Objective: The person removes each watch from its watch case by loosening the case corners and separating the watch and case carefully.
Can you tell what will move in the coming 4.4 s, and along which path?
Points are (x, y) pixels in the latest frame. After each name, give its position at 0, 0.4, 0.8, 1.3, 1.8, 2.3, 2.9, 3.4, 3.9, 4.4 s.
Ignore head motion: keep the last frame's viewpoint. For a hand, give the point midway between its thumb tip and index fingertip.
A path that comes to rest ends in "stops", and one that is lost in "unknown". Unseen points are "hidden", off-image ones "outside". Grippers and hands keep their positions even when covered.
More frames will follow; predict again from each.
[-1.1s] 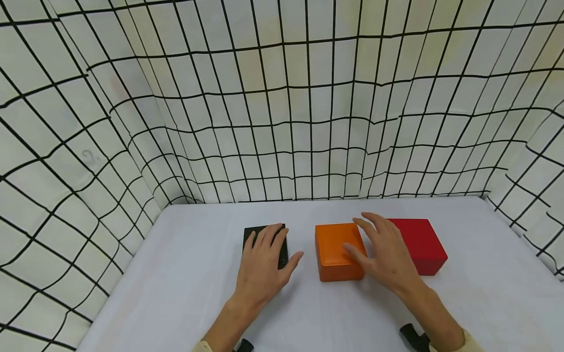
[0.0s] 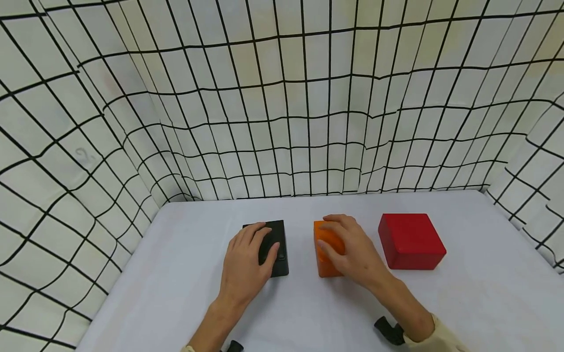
left hand: (264, 236) (255, 239) (249, 239) (242, 240) (240, 241) (240, 240) (241, 244) (242, 249) stops
right hand: (309, 234) (301, 236) (294, 236) (285, 236) (282, 235) (277, 235) (271, 236) (266, 238) unknown

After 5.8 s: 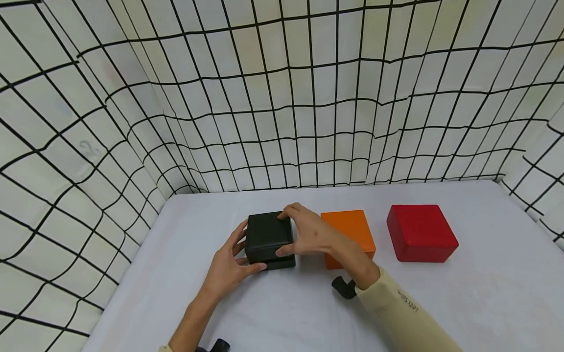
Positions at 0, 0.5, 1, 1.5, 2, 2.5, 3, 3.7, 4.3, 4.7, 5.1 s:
right hand: (267, 234) (267, 229) (266, 225) (265, 220) (265, 216) (265, 211) (263, 215) (264, 221) (262, 218) (262, 213) (262, 207)

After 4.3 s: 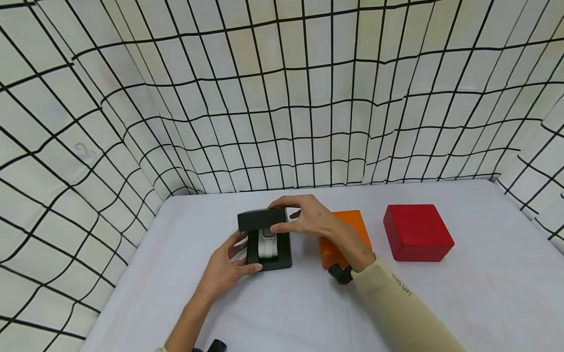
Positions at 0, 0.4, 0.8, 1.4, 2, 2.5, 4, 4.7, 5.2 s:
right hand: (259, 219) (259, 214) (258, 208) (259, 201) (261, 196) (262, 193) (272, 203) (259, 228) (256, 232)

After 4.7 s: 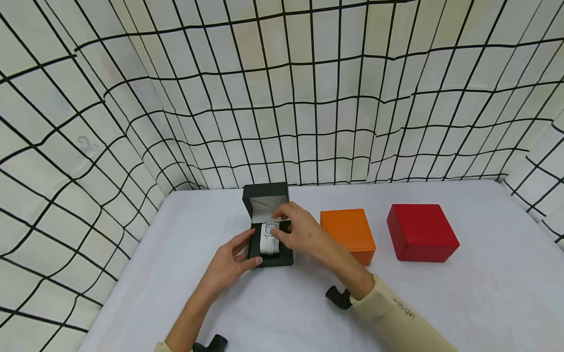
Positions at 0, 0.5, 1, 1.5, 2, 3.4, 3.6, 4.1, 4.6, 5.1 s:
right hand: (262, 225) (259, 229) (258, 231) (256, 236) (256, 237) (253, 236) (254, 236) (253, 234) (253, 232) (251, 227)

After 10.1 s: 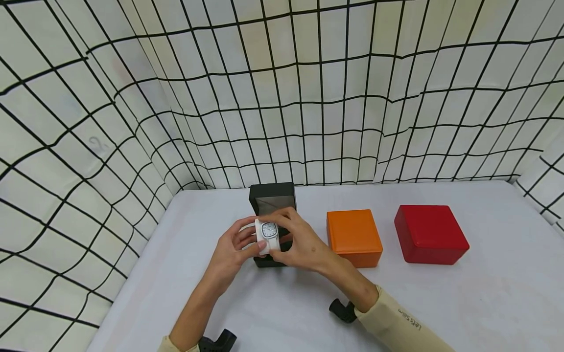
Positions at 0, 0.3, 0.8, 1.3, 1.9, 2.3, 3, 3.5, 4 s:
right hand: (254, 235) (254, 235) (255, 236) (256, 236) (256, 236) (255, 235) (258, 223) stops

